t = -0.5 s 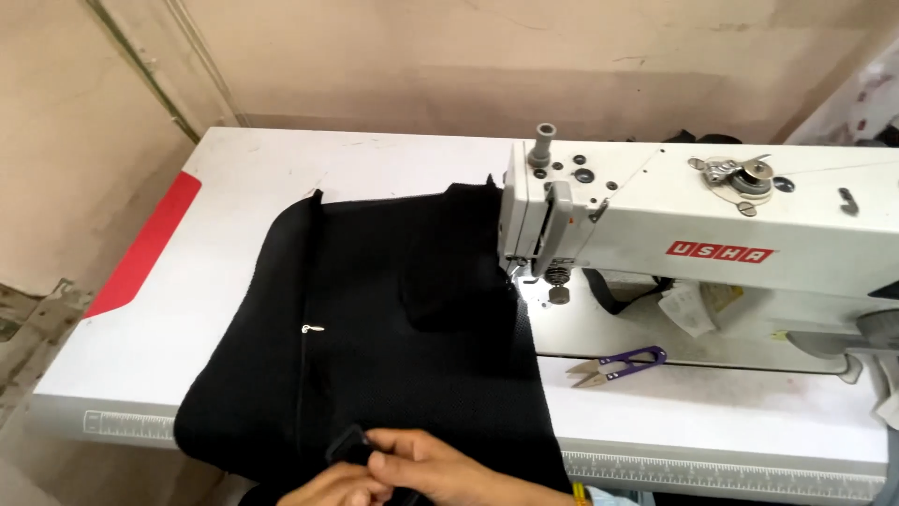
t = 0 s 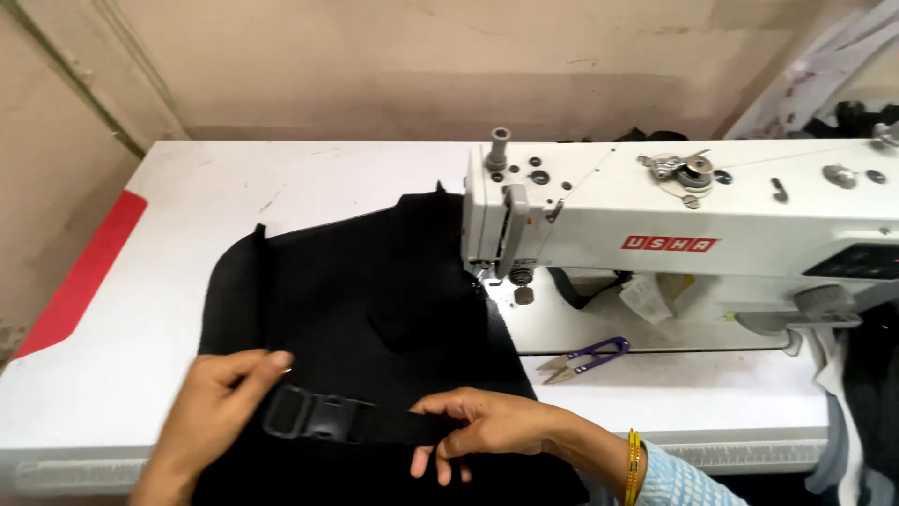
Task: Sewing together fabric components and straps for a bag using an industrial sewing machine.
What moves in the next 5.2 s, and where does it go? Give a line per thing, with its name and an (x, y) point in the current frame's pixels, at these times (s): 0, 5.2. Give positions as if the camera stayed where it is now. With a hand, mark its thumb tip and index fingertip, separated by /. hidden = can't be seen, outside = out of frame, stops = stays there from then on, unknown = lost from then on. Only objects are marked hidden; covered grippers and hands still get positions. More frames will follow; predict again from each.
black fabric bag panel: (358, 351) (332, 371)
black strap with buckle: (351, 422) (339, 372)
left hand: (284, 358)/(274, 390) outside
right hand: (441, 453)/(405, 437) outside

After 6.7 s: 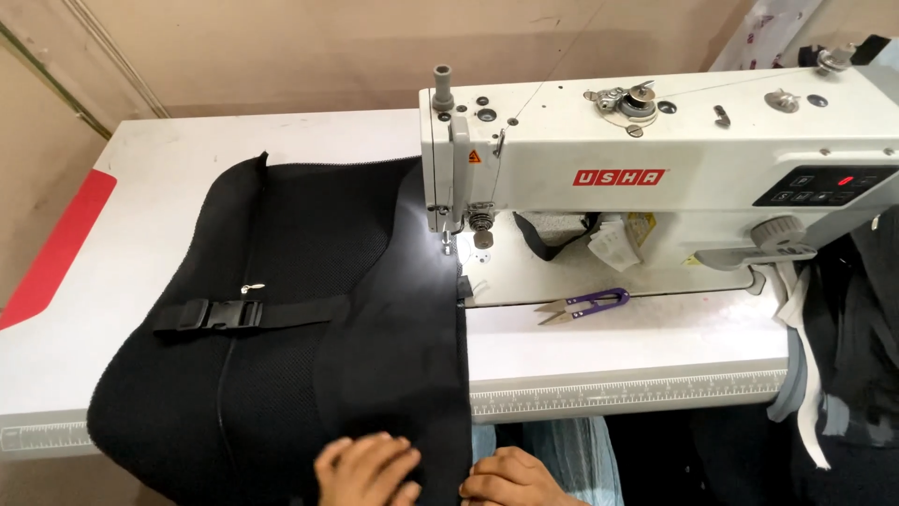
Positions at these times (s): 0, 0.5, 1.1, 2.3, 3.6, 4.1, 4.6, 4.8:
black fabric bag panel: (302, 330) (300, 326) (301, 310) (301, 293) (300, 287) (276, 305) (223, 319) (212, 317)
black strap with buckle: (253, 315) (253, 315) (253, 315) (253, 315) (253, 315) (230, 249) (164, 309) (152, 314)
left hand: (408, 477)/(405, 452) (321, 367)/(312, 341) (336, 365)/(324, 332) (338, 336)/(326, 304) (338, 337)/(319, 303) (317, 356)/(299, 320) (240, 385)/(219, 351) (235, 383)/(211, 353)
right hand: (465, 499)/(470, 498) (479, 482)/(474, 491) (475, 459)/(467, 460) (467, 447)/(470, 447) unknown

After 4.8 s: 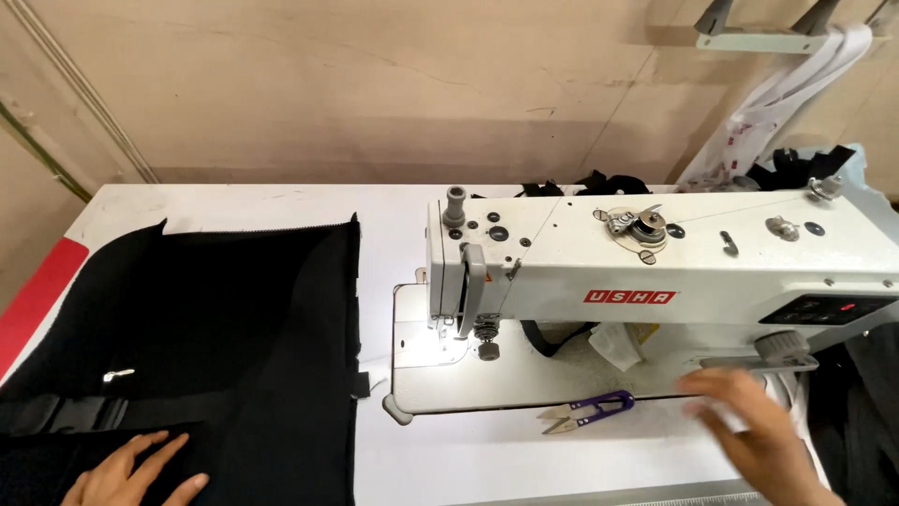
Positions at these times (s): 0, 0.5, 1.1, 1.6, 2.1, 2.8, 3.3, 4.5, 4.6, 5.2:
black fabric bag panel: (183, 401) (168, 418) (172, 409) (172, 403) (172, 398) (173, 399) (187, 397) stops
black strap with buckle: (115, 413) (58, 435) stops
purple thread snips: (587, 412) (584, 421) (411, 399) (393, 384) (389, 380) (473, 402) (517, 399) stops
left hand: (201, 480)/(177, 443) (352, 403)/(338, 376) (333, 386)/(330, 377) (333, 388)/(332, 380) (334, 386)/(332, 380) (349, 389)/(337, 361) (343, 374)/(338, 370) (291, 350)/(300, 354) (298, 350)/(314, 355) (280, 430)/(255, 386)
right hand: (693, 418)/(685, 386) (589, 440)/(580, 406) (407, 380)/(395, 407) (392, 372)/(382, 389) (390, 362)/(375, 377) (466, 418)/(467, 391) (375, 390)/(389, 380) (346, 391)/(363, 404) (355, 383)/(370, 388) (366, 418)/(378, 389)

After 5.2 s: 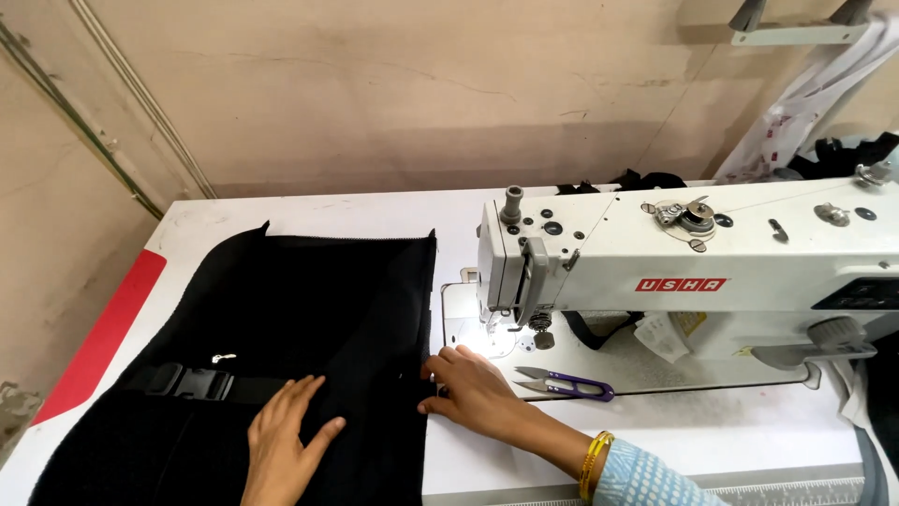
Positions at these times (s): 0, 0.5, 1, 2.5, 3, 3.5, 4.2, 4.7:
black fabric bag panel: (260, 387) (262, 395) (267, 395) (336, 398) (352, 390) stops
left hand: (340, 419)/(316, 379) (346, 440)/(327, 386) (402, 410)/(407, 370) (483, 403)/(492, 368) (497, 396)/(507, 362) (498, 392)/(507, 358) (500, 394)/(504, 366) (499, 391)/(491, 356)
right hand: (421, 406)/(430, 380) (424, 381)/(436, 362) (430, 385)/(433, 365) (643, 395)/(631, 368) unknown

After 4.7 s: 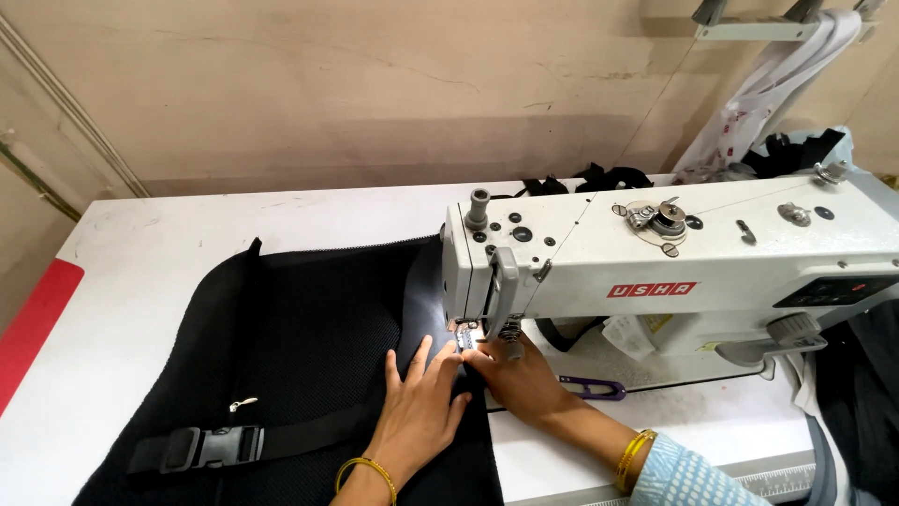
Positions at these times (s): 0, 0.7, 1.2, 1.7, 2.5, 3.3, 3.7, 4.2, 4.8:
black fabric bag panel: (309, 408) (311, 411) (310, 422) (309, 420) (303, 424) (298, 421) (299, 400) (303, 397) (308, 428)
black strap with buckle: (256, 443) (256, 443) (256, 443) (256, 443) (266, 436) (310, 422) stops
left hand: (465, 397)/(456, 360) (467, 395)/(454, 353) (411, 393)/(411, 360) (360, 417)/(365, 382) (339, 407)/(359, 381) (379, 445)/(379, 402) (388, 428)/(384, 384) (410, 501)/(401, 452) outside
right hand: (484, 373)/(469, 357) (507, 353)/(509, 329) (501, 433)/(490, 417) (484, 402)/(486, 376) (480, 404)/(473, 391) (505, 424)/(475, 413) (512, 399)/(472, 384) (539, 505)/(526, 484) outside

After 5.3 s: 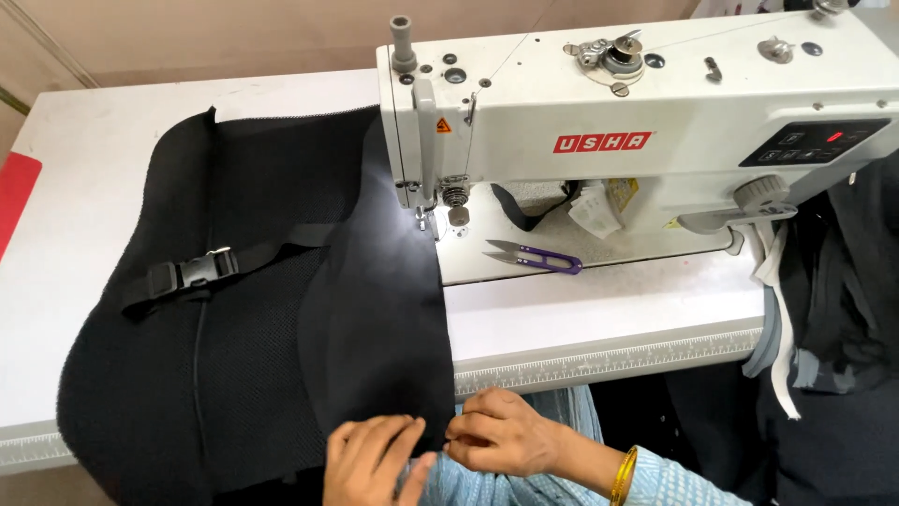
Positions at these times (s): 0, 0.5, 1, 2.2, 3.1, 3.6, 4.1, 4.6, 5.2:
black fabric bag panel: (260, 302) (257, 292) (254, 255) (255, 241) (259, 228) (260, 174) (246, 155) (235, 143) (172, 181)
purple thread snips: (535, 257) (535, 257) (535, 257) (535, 257) (535, 257) (535, 257) (535, 257) (524, 261) (523, 275)
left hand: (420, 449)/(413, 421) (352, 363)/(344, 317) (354, 317)/(345, 275) (337, 306)/(339, 279) (343, 295)/(336, 259) (335, 239)/(329, 207) (329, 209)/(320, 180) (320, 184)/(311, 159) (263, 199)/(246, 179)
right hand: (458, 448)/(453, 452) (458, 452)/(464, 450) (457, 386)/(460, 386) (445, 330)/(431, 320) (479, 340)/(439, 316) (465, 285)/(426, 264) (458, 261)/(435, 240) (548, 286)/(544, 250) (535, 292)/(541, 264)

